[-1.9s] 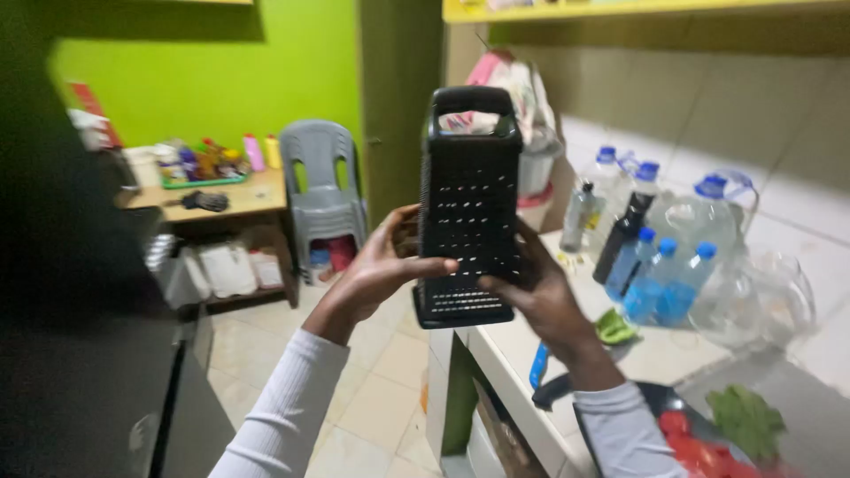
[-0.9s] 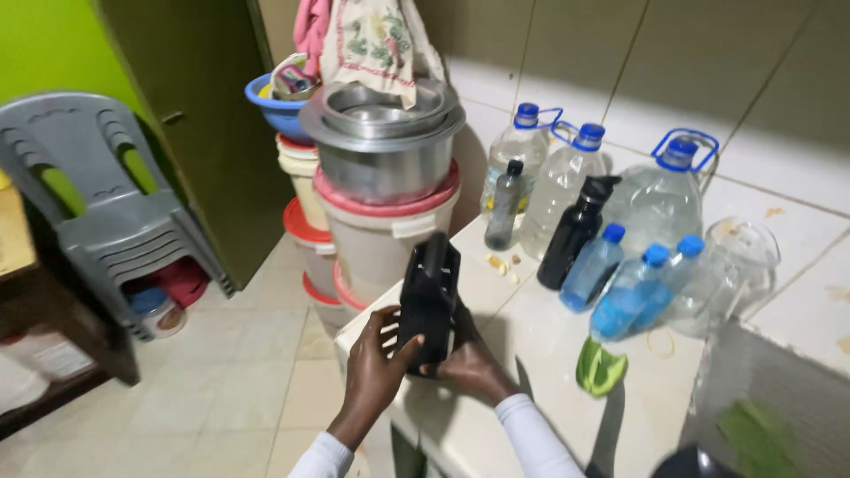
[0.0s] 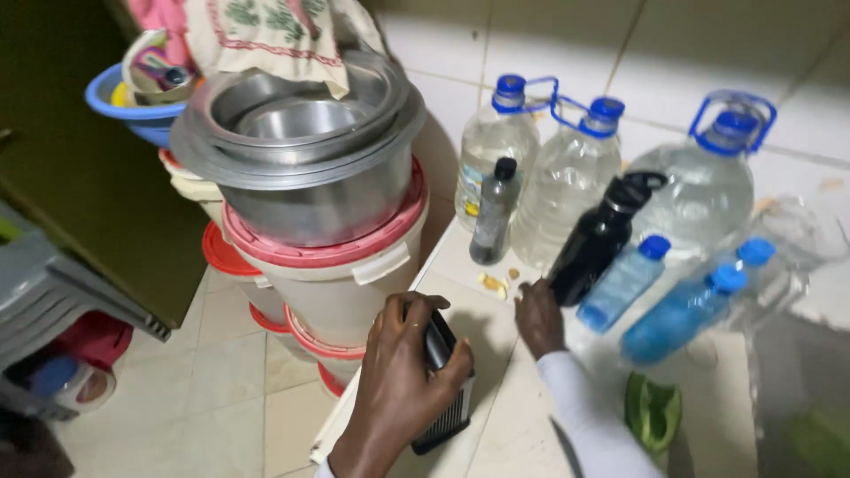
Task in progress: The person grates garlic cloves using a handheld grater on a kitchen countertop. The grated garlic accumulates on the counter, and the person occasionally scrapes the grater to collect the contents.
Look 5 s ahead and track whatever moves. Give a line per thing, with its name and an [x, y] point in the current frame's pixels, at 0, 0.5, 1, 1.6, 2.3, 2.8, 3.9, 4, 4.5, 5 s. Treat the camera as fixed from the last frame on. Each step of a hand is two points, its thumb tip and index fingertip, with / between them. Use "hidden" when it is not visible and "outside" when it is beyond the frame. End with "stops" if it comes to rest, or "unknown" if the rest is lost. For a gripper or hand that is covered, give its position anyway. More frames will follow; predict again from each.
black box grater: [442, 378] [464, 380] [502, 401] [507, 406] [507, 398] [504, 400] [508, 397] [507, 398] [510, 397] [512, 382]
peeled garlic clove: [519, 293] [548, 332] hidden hidden [541, 401] [522, 388] hidden hidden hidden hidden
peeled garlic clove: [502, 292] [502, 292] [502, 292] [502, 292] [502, 292] [502, 292] [502, 292] [502, 292] [502, 292] [588, 334]
left hand: [463, 349]/[442, 311] [450, 371]/[426, 335] [491, 379]/[478, 333] [502, 386]/[489, 341] [493, 380]/[484, 336] [498, 383]/[486, 339] [500, 379]/[487, 335] [501, 379]/[489, 336] [500, 378]/[488, 333] [490, 376]/[482, 326]
right hand: [516, 298]/[524, 287] [554, 331]/[549, 323] [527, 387]/[529, 377] [545, 410]/[548, 402] [544, 406]/[549, 400] [523, 391]/[526, 385] [568, 433]/[547, 410] [557, 427]/[531, 395] [572, 416]/[545, 407] [583, 342]/[598, 334]

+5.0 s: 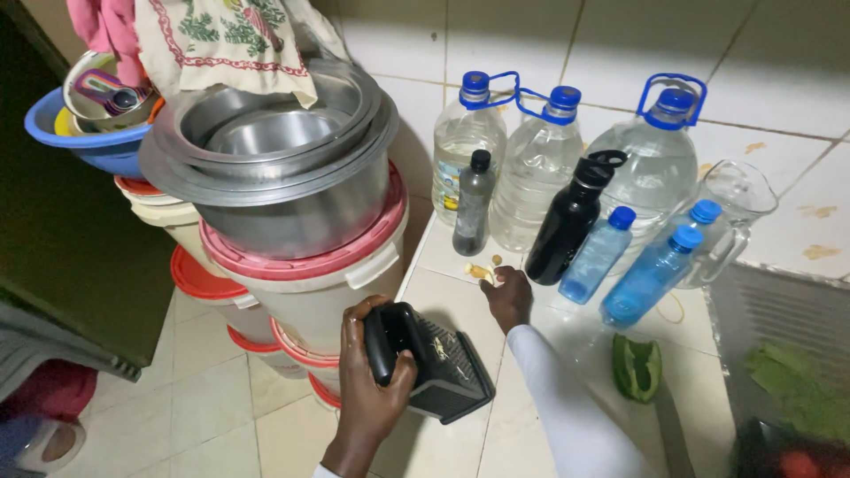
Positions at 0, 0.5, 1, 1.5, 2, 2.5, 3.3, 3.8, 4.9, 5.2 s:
black box grater: [430, 361] [421, 362] [419, 371] [421, 379] [420, 376] [419, 374] [415, 368] [413, 370] [423, 371] [421, 373]
peeled garlic clove: [490, 278] [460, 336] [450, 371] [454, 373] [448, 362] [457, 366] [436, 351] hidden hidden hidden
right hand: [483, 284]/[496, 273] [468, 340]/[463, 326] [447, 356]/[449, 345] [453, 365]/[454, 352] [442, 354]/[447, 352] [455, 357]/[460, 363] [439, 340]/[441, 345] [457, 370]/[443, 340] [473, 375]/[447, 349] [473, 374]/[449, 349]

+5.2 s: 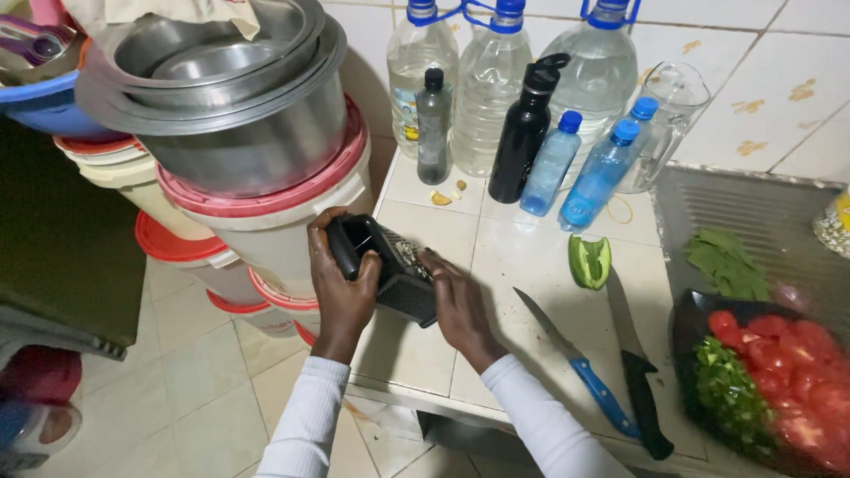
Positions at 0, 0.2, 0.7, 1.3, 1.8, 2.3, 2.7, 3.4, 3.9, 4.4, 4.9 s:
black box grater: [389, 268] [394, 268] [388, 266] [387, 269] [398, 265] [402, 260] [402, 257] [392, 246] [383, 256] stops
piece of ginger: [440, 199] [440, 199] [440, 199] [440, 199] [440, 199] [440, 199] [440, 199] [445, 178] hidden hidden hidden
right hand: [441, 272]/[417, 254] [460, 262]/[426, 245] [441, 261]/[417, 245] [433, 264]/[406, 248] [417, 249]/[420, 240] [470, 203]/[468, 200] [490, 221]/[492, 214] [442, 188]/[451, 181] [413, 240]/[420, 245] [428, 238]/[437, 250] [404, 218]/[414, 231]

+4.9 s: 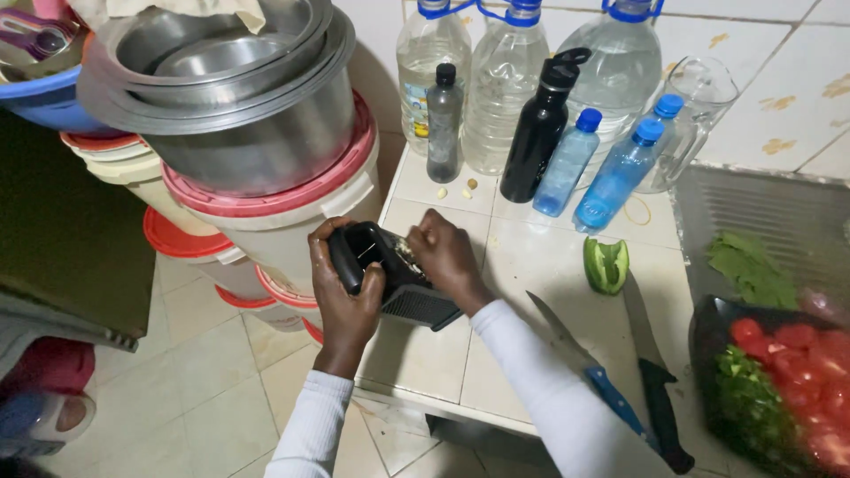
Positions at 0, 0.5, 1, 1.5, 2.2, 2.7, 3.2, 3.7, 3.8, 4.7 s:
piece of ginger: hidden hidden hidden hidden hidden hidden hidden [442, 291] [446, 273] [440, 262]
right hand: [415, 229]/[425, 242] [435, 241]/[448, 246] [424, 239]/[434, 248] [421, 236]/[427, 245] [414, 238]/[422, 246] [427, 238]/[434, 248] [436, 247]/[444, 256] [443, 297]/[444, 279] [453, 273]/[452, 275] [440, 248]/[451, 257]

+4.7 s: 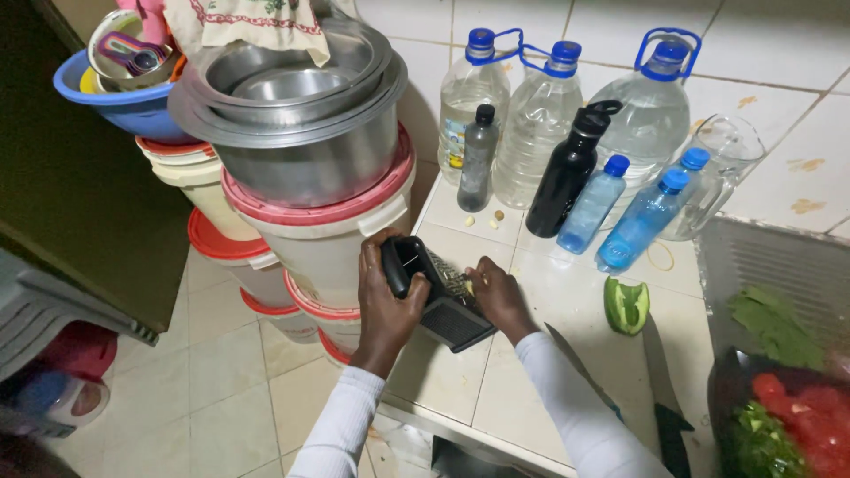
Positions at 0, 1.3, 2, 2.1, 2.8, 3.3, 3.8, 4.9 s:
piece of ginger: [470, 284] [445, 262] [475, 292] [464, 285] [476, 293] [479, 288] [453, 265] [473, 283]
right hand: [468, 272]/[478, 281] [441, 245]/[456, 260] [474, 284]/[485, 294] [469, 277]/[474, 287] [473, 283]/[487, 302] [477, 279]/[490, 295] [447, 252]/[461, 265] [476, 269]/[479, 286]

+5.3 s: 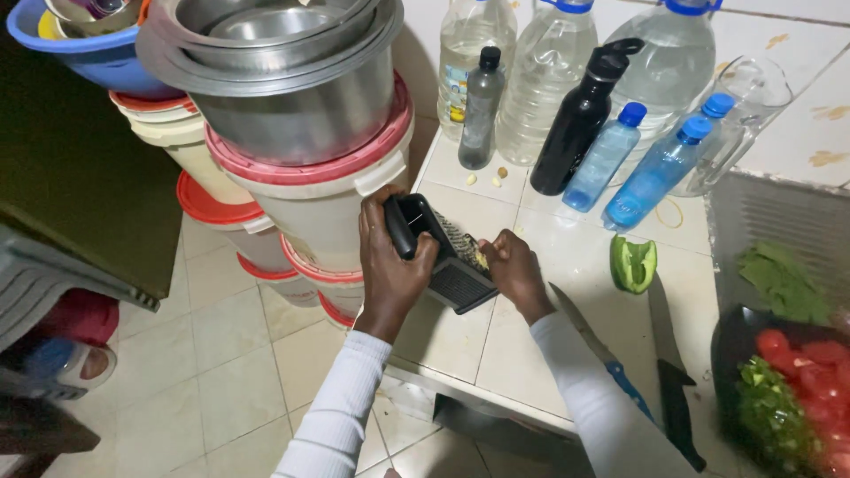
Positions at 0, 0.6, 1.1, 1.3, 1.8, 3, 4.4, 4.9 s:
piece of ginger: [481, 256] [460, 248] [465, 233] [457, 231] [442, 226] [450, 229] [486, 253] [456, 227]
right hand: [478, 245]/[490, 257] [458, 226]/[469, 245] [466, 225]/[478, 234] [459, 216]/[469, 228] [445, 215]/[453, 223] [462, 235]/[456, 222] [493, 258]/[485, 251] [463, 229]/[453, 220]

